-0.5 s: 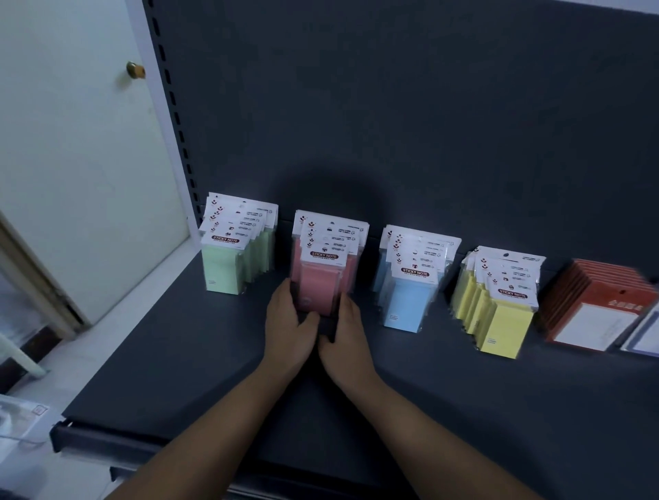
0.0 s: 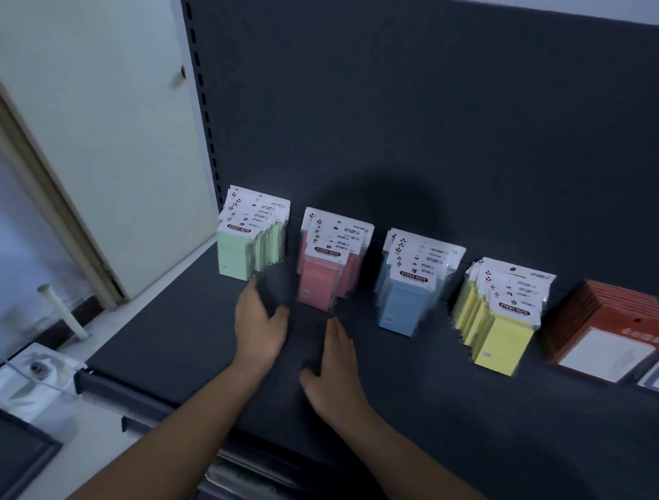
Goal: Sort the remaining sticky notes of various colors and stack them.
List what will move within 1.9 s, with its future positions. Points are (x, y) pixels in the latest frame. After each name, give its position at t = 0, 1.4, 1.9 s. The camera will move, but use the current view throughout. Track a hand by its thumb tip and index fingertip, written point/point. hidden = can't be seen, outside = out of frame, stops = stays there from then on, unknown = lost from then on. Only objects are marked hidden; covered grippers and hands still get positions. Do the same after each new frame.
left hand: (283, 306)/(264, 280) (225, 280)/(226, 247) (221, 278)/(222, 247)
right hand: (306, 357)/(335, 310) (232, 284)/(253, 259) (223, 294)/(259, 264)

